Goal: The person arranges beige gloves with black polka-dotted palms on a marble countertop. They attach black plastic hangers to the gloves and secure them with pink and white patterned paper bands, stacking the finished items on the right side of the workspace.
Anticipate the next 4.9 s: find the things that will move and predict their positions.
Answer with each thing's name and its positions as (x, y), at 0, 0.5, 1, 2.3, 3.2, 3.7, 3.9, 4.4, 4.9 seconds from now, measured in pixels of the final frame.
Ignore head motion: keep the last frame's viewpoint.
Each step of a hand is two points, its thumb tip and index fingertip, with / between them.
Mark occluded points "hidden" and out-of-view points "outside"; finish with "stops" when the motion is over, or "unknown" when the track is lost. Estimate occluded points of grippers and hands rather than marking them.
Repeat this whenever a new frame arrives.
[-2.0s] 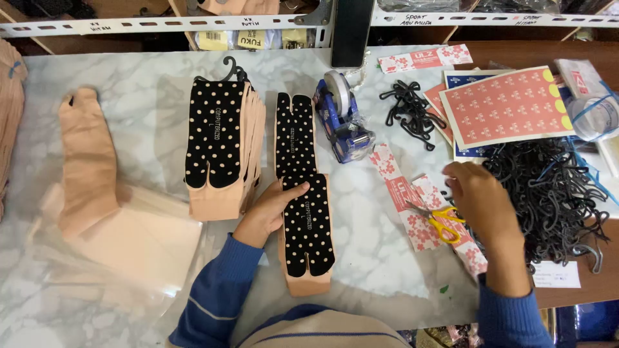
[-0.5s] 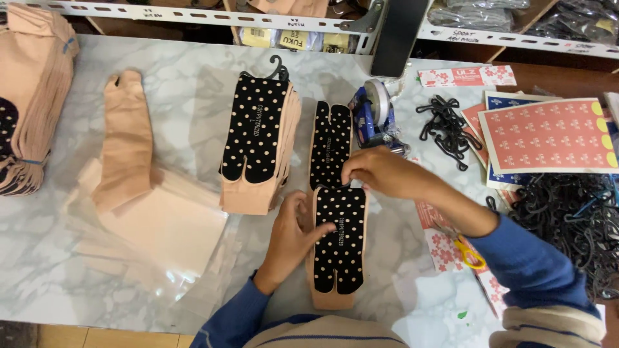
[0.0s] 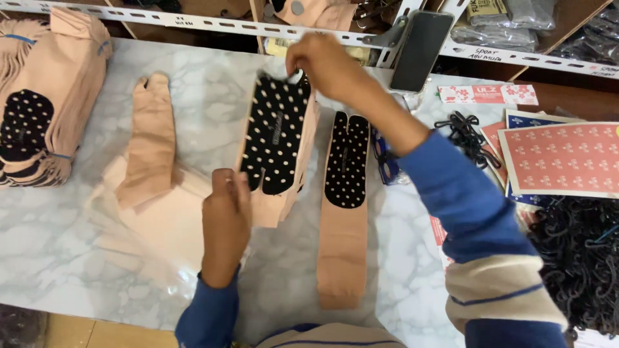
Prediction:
beige sock pair with black dotted sole: (345, 193) (346, 190) (346, 218) (344, 251) (346, 227) (274, 157) stops
beige sock with black dotted sole: hidden hidden hidden hidden hidden (340, 197) (344, 187) (351, 205) (394, 262)
beige sock with black dotted sole: hidden hidden hidden hidden hidden hidden hidden (347, 207) (396, 274)
black plastic hanger: (285, 75) (298, 81) (298, 81) (298, 81) (298, 81) hidden hidden hidden hidden
black plastic hanger: hidden hidden hidden (361, 201) (355, 161) (293, 86) (299, 82) stops
left hand: (243, 179)/(236, 178) (356, 221)/(365, 213) (312, 163)/(359, 183) (346, 215)/(343, 210) (324, 262)/(324, 267) (248, 184)/(229, 187) (249, 181)/(219, 176) (346, 187)/(332, 157) (373, 262)/(380, 263)
right hand: (294, 60)/(289, 78) (366, 122)/(358, 123) (380, 228)/(375, 222) (378, 204)/(381, 197) (373, 152)/(353, 157) (304, 84)/(302, 75) (357, 124)/(351, 117) (384, 147)/(381, 140) (389, 305)/(409, 237)

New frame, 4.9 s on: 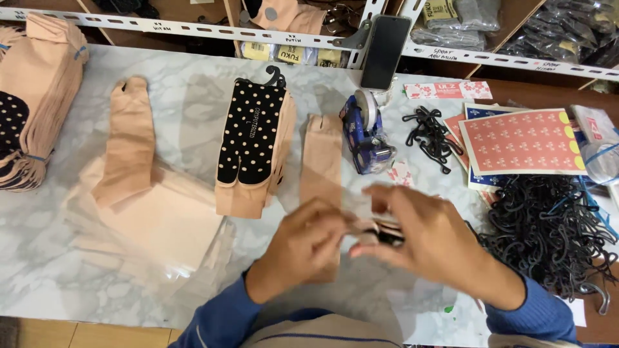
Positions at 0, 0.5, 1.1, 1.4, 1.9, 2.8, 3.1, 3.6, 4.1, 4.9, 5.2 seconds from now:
beige sock with black dotted sole: (363, 230) (380, 264) (334, 179) (328, 178) (323, 232) (322, 253) (322, 253) (323, 254) (331, 198) (323, 186) (318, 174)
beige sock with black dotted sole: (361, 232) (376, 269) (332, 183) (326, 180) (324, 233) (322, 254) (322, 255) (322, 256) hidden hidden (356, 271)
beige split-toe sock: (130, 143) (130, 143) (130, 143) (130, 143) (130, 143) (130, 143) (130, 143) (130, 143) (130, 143) (142, 143) (120, 104)
black plastic hanger: hidden hidden hidden hidden hidden (409, 165) (328, 194) (403, 184) (467, 193) stops
left hand: (341, 226)/(347, 224) (346, 291)/(346, 290) (323, 298)/(304, 310) (325, 213)/(333, 230) (329, 192)/(330, 191) (332, 213)/(333, 215) (323, 223)/(322, 216) (315, 248)/(305, 228) (306, 258)/(316, 253) (125, 84)/(102, 87) (103, 40)/(74, 29)
right hand: (355, 258)/(370, 198) (401, 307)/(398, 215) (327, 73)/(329, 69) (320, 108)/(329, 104) (363, 260)/(350, 257) (420, 170)/(418, 160) (331, 193)/(326, 178) (403, 183)/(403, 176) (445, 178)/(449, 167) (354, 134)/(349, 133) (362, 160)/(358, 153)

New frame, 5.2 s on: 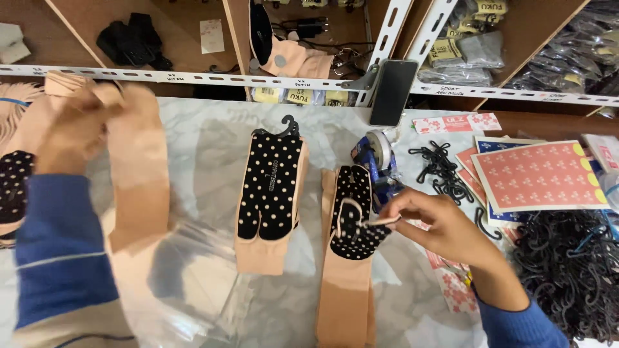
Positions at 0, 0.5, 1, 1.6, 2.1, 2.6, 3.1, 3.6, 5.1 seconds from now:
beige sock with black dotted sole: (353, 246) outside hidden outside (489, 222) (422, 249) (381, 259) (364, 304) (375, 279)
beige split-toe sock: (138, 164) (248, 219) outside outside (465, 220) (411, 249) (377, 260) hidden hidden
right hand: (393, 223)/(388, 217) outside outside unknown

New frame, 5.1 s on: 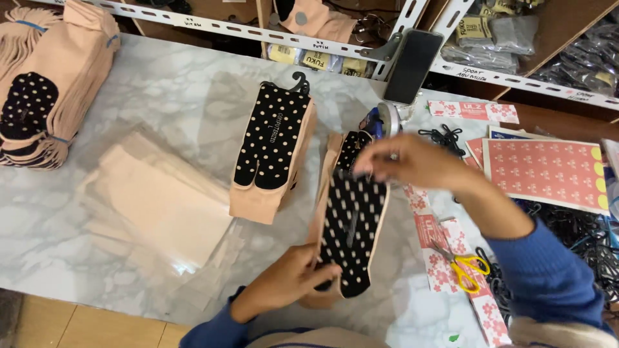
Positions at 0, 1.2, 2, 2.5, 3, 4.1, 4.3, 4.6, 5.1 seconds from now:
beige sock with black dotted sole: (348, 235) (260, 152) stops
beige sock with black dotted sole: (354, 155) (331, 198) (336, 212) (371, 266) (434, 192) (332, 253) (328, 254) (331, 272) (338, 279)
beige split-toe sock: (326, 179) (326, 179) (333, 228) (362, 284) (420, 214) hidden hidden hidden hidden
black plastic hanger: (358, 174) (293, 80) stops
left hand: (336, 264)/(328, 267) (312, 284)/(303, 253) (336, 218)/(316, 172) (383, 261)/(375, 213) (373, 311)/(365, 303) (336, 201)/(339, 205) (338, 204)/(335, 211) (345, 222)/(346, 228) (349, 240)/(350, 238)
right hand: (370, 166)/(353, 170) (361, 111)/(362, 108) (353, 162)/(356, 150) (379, 245)/(398, 222) (444, 40)/(455, 38) (349, 310)/(341, 302) (417, 228)/(402, 219) (456, 173)/(453, 165) (471, 174)/(472, 166)

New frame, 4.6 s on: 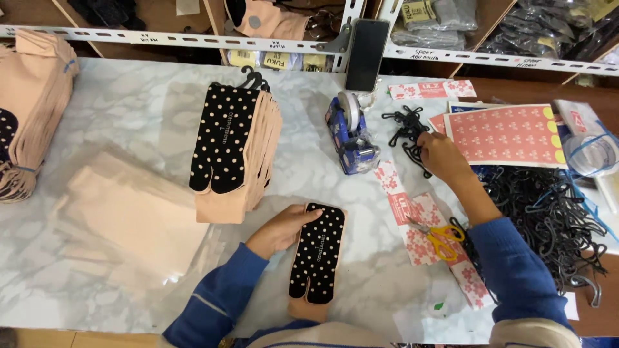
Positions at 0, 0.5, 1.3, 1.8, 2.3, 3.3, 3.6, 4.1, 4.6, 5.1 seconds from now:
beige sock with black dotted sole: (222, 150) (222, 150) (222, 150) (222, 150) (233, 152) (323, 258) (320, 261) (325, 260) stops
stack of dotted socks on hangers: hidden hidden (243, 153) (243, 153) (242, 155) (319, 259) (317, 262) (323, 256) stops
black plastic hanger: (247, 77) (247, 77) (247, 77) (247, 77) (249, 85) (331, 191) (331, 192) (326, 187) stops
black plastic hanger: hidden (436, 137) (329, 205) (319, 197) (319, 197) hidden hidden hidden hidden hidden
pink and white paper band: (403, 208) (403, 208) (403, 208) (403, 208) (403, 208) (403, 208) (403, 208) (403, 208) (401, 182) (360, 261)
left hand: (323, 210)/(325, 216) (326, 226)/(329, 224) (317, 225)/(298, 224) (296, 261)/(279, 235) (263, 208)/(249, 169) (310, 292)/(302, 268) (301, 276)/(290, 232) (338, 263)/(335, 212) (365, 279)/(346, 203) (353, 283)/(352, 229)
right hand: (424, 149)/(420, 141) (435, 146)/(435, 138) (336, 200)/(330, 206) (319, 185)/(308, 171) (239, 115)/(265, 96) (343, 215)/(345, 198) (350, 255)/(359, 218) (417, 213)/(421, 199) (397, 199)/(402, 199) (363, 271)/(359, 252)

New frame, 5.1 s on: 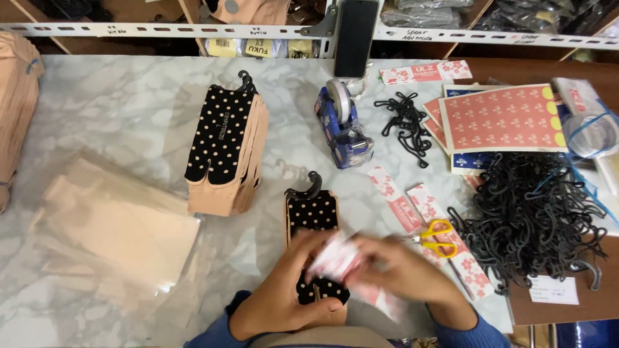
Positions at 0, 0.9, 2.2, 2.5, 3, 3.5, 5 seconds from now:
beige sock with black dotted sole: (316, 256) (316, 256) (319, 279) (318, 277) (318, 278) (315, 281) (407, 142)
black plastic hanger: (312, 184) (312, 184) (322, 311) (321, 309) (322, 310) hidden (445, 113)
pink and white paper band: (348, 269) (311, 224) (317, 268) (318, 264) (320, 265) (312, 255) (427, 124)
pink and white paper band: (402, 210) (402, 210) (402, 210) (402, 210) (402, 210) (402, 210) (324, 278)
left hand: (341, 294)/(338, 235) (292, 231)/(290, 220) (317, 286)/(305, 278) (316, 284)/(307, 274) (319, 282)/(308, 275) (292, 258)/(296, 245) (299, 270)/(301, 248)
right hand: (352, 276)/(348, 257) (337, 233)/(337, 223) (356, 137)/(352, 139) (363, 160)/(362, 157) (333, 249)/(329, 235) (341, 265)/(326, 253) (344, 287)/(337, 277)

